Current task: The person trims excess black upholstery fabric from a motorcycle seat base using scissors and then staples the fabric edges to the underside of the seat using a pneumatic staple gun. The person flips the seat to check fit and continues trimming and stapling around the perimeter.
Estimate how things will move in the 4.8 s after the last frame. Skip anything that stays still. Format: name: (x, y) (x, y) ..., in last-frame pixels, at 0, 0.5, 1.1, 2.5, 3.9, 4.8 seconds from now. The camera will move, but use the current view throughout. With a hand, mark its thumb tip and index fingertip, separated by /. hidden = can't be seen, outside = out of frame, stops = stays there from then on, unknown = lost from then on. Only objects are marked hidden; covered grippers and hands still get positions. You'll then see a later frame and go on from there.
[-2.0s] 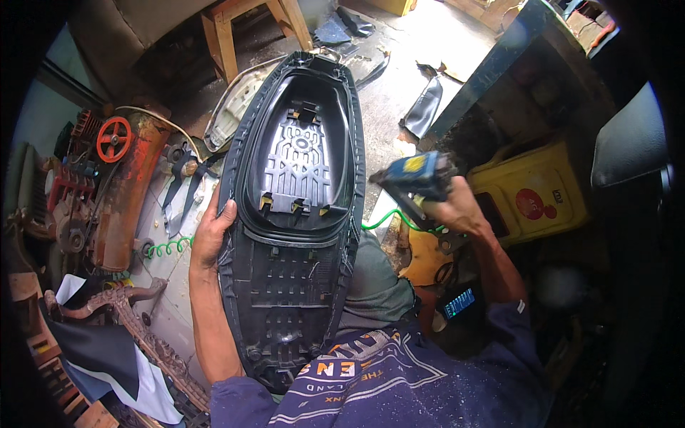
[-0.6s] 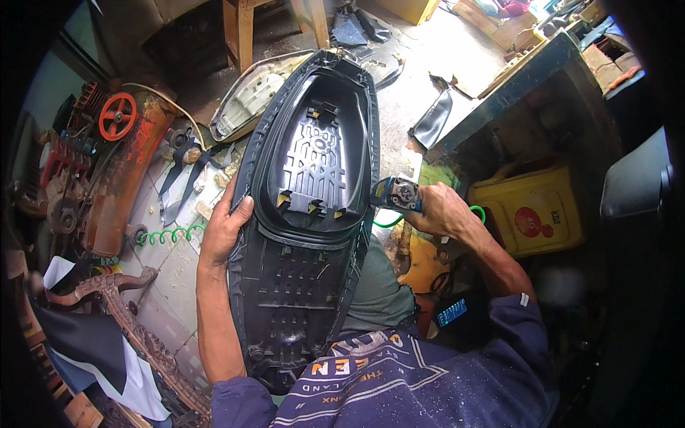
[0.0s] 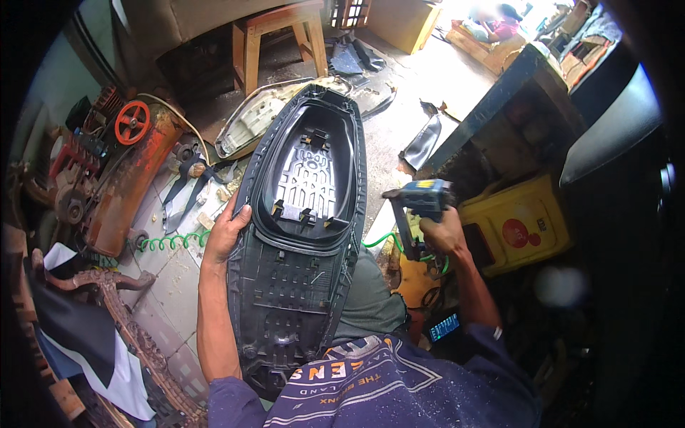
black motorcycle seat: (298, 238) (285, 236) (227, 245) stops
blue pneumatic staple gun: (421, 207) (454, 253) (431, 234) (295, 201) (291, 199) (309, 229)
brown padded stool lid: hidden hidden hidden (391, 314) (417, 330) (364, 330)
strip of metal staples: hidden hidden hidden hidden (386, 329) (343, 234)
left hand: (249, 204)/(247, 186) (229, 219)/(221, 204) (394, 260)/(376, 237) (252, 254)/(256, 260) (252, 251)/(254, 258) (265, 258)/(255, 254)
right hand: (423, 221)/(418, 216) (452, 254)/(448, 257) (429, 254)/(414, 243) (423, 330)/(427, 327) (382, 334)/(387, 332) (343, 239)/(346, 263)

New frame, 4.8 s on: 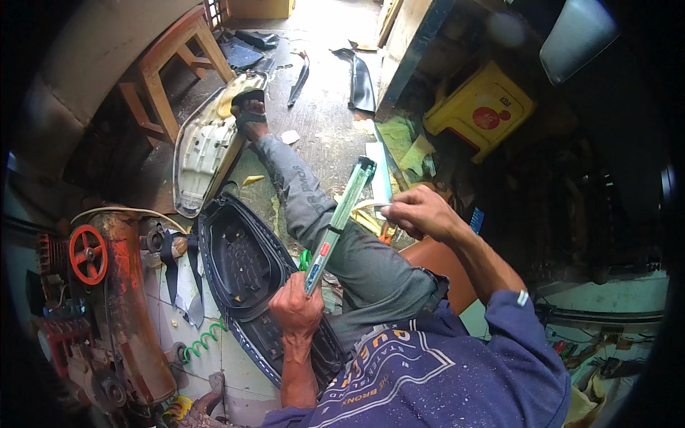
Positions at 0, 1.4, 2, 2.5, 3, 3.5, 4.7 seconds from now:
black motorcycle seat: (260, 289) (260, 289) (263, 295) (273, 277) (285, 257) (287, 253) (297, 250)
blue pneumatic staple gun: (337, 223) (351, 230) (446, 134) (370, 209) (368, 200) (364, 196) (382, 205)
left hand: (317, 277)/(306, 281) (296, 283)/(270, 266) (222, 328)/(227, 333) (231, 321)/(226, 323) (236, 295)/(233, 298) (241, 292)/(236, 295) (245, 289)/(239, 293)
right hand: (385, 211)/(399, 229) (370, 230)/(339, 240) (471, 135)/(462, 134) (383, 230)/(382, 215) (379, 213)/(379, 201) (377, 204)/(375, 193) (393, 221)/(397, 211)

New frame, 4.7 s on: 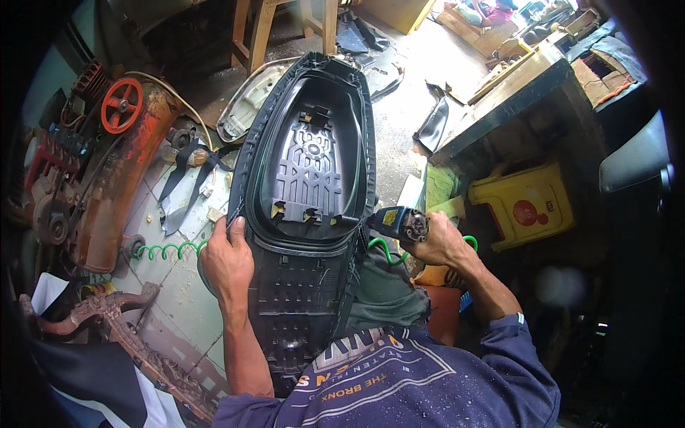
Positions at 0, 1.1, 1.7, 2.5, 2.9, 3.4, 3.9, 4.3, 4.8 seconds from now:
black motorcycle seat: (303, 219) (300, 232) (298, 245) (293, 248) (290, 157) (321, 181) (320, 188) (318, 184) (312, 179)
blue pneumatic staple gun: (401, 224) (392, 247) (376, 282) (440, 286) (467, 308) (425, 293) (404, 291) (436, 299) (453, 307)
left hand: (237, 218)/(229, 220) (240, 218)/(231, 222) (241, 221)/(233, 225) (247, 226)/(228, 187) (217, 136)/(201, 105) (269, 175)/(248, 144) (271, 175)/(250, 144) (264, 170)/(248, 141) (247, 166)/(244, 148)
right hand: (403, 242)/(411, 238) (403, 255)/(405, 249) (395, 288)/(404, 281) (438, 280)/(437, 270) (452, 302)/(457, 279) (427, 296)/(420, 262) (420, 291)/(409, 263) (426, 298)/(428, 278) (437, 307)/(437, 285)

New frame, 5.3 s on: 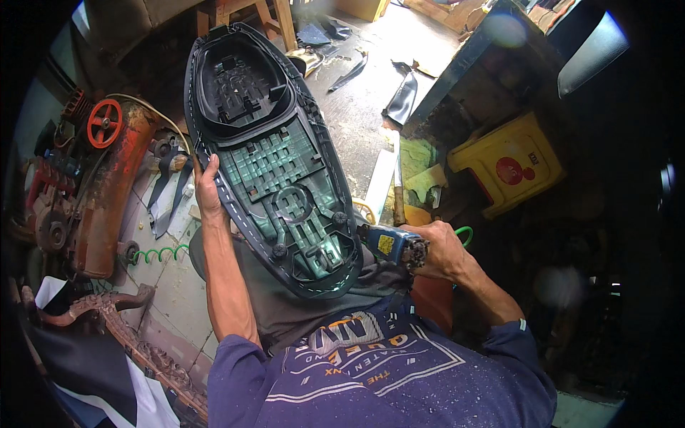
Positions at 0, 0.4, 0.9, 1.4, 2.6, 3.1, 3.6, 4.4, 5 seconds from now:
black motorcycle seat: (270, 158) (267, 153) (270, 149) (268, 147) (269, 157) (267, 162) (274, 162) (273, 153) (270, 173)
blue pneumatic staple gun: (396, 246) (374, 236) (391, 246) (376, 247) (359, 196) stops
black-handled scissors: hidden hidden hidden hidden (446, 241) (455, 219) (425, 160) (387, 160) (370, 166)
left hand: (214, 156)/(209, 140) (214, 154)/(209, 137) (217, 150)/(208, 130) (218, 151)/(207, 133) (208, 153)/(193, 140) (219, 160)/(200, 141) (228, 159)/(210, 137) (233, 158)/(208, 132) (223, 172)/(211, 155)
right hand: (402, 264)/(395, 235) (391, 246)/(384, 224) (410, 259)/(395, 232) (395, 255)/(381, 234) (422, 214)/(424, 217) (455, 221)/(458, 221) (414, 154)/(412, 153) (351, 164)/(351, 166) (352, 164)/(350, 162)

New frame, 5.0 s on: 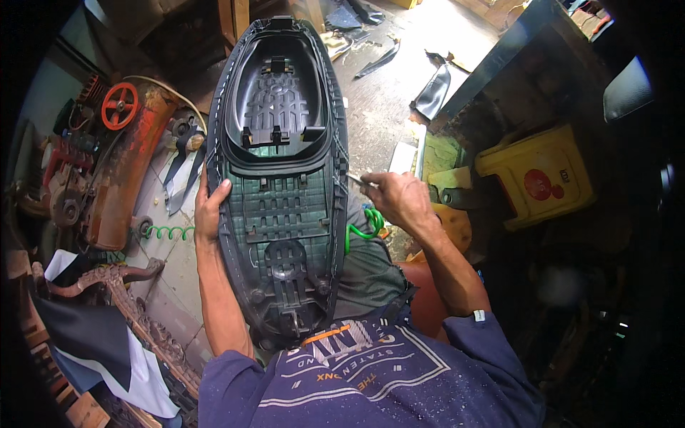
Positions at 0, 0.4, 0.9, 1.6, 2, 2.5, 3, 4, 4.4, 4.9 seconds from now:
black motorcycle seat: (278, 182) (278, 190) (281, 194) (283, 198) (284, 201) (284, 199) (283, 203) (292, 211) (283, 203) (258, 200)
black-handled scissors: (387, 193) (393, 250) (414, 271) (414, 308) (424, 304) (390, 291) (427, 312) (397, 296) (418, 285) (434, 182)
left hand: (227, 181)/(217, 156) (229, 187)/(226, 165) (232, 192)/(228, 171) (229, 188)/(220, 161) (230, 194)/(220, 169) (229, 195)/(223, 170) (227, 194)/(223, 172) (232, 204)/(227, 185) (224, 210)/(211, 192) (197, 227)/(198, 210)
right hand: (367, 188)/(367, 182) (393, 218)/(391, 216) (401, 246)/(402, 234) (381, 309)/(390, 309) (372, 309)/(383, 309) (355, 293)/(369, 302) (370, 319)/(374, 314) (379, 288)/(385, 312) (391, 288)/(403, 292) (402, 217)/(404, 213)

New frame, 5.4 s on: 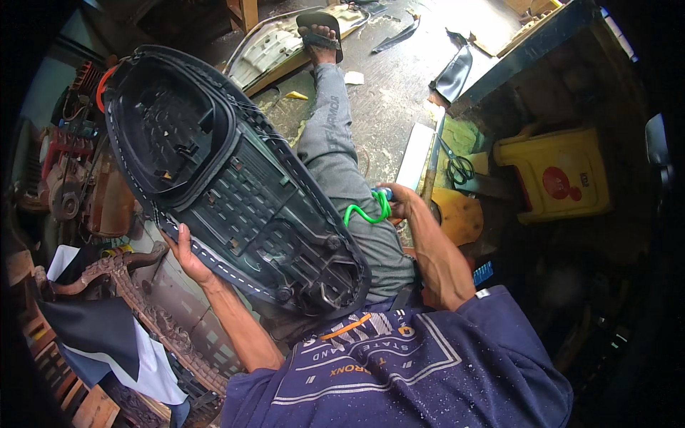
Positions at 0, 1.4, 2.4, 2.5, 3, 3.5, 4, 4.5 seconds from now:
black motorcycle seat: (230, 182) (272, 178) (270, 177) (269, 175) (267, 176) (271, 176) (266, 178) (259, 176)
blue pneumatic staple gun: (383, 196) (384, 301) (382, 313) (380, 314) (374, 312) (375, 324) (374, 316) (437, 179)
left hand: (181, 226)/(167, 209) (215, 183)/(200, 157) (215, 185)/(199, 159) (214, 185)/(199, 159) (214, 188)/(197, 160) (215, 187)/(199, 161) (212, 191)/(192, 163) (203, 197)/(185, 174)
right hand: (379, 178)/(377, 190) (416, 305)/(391, 279) (413, 318)/(394, 291) (409, 317)/(389, 290) (403, 314)/(388, 291) (399, 332)/(383, 303) (406, 319)/(391, 297) (432, 169)/(426, 168)

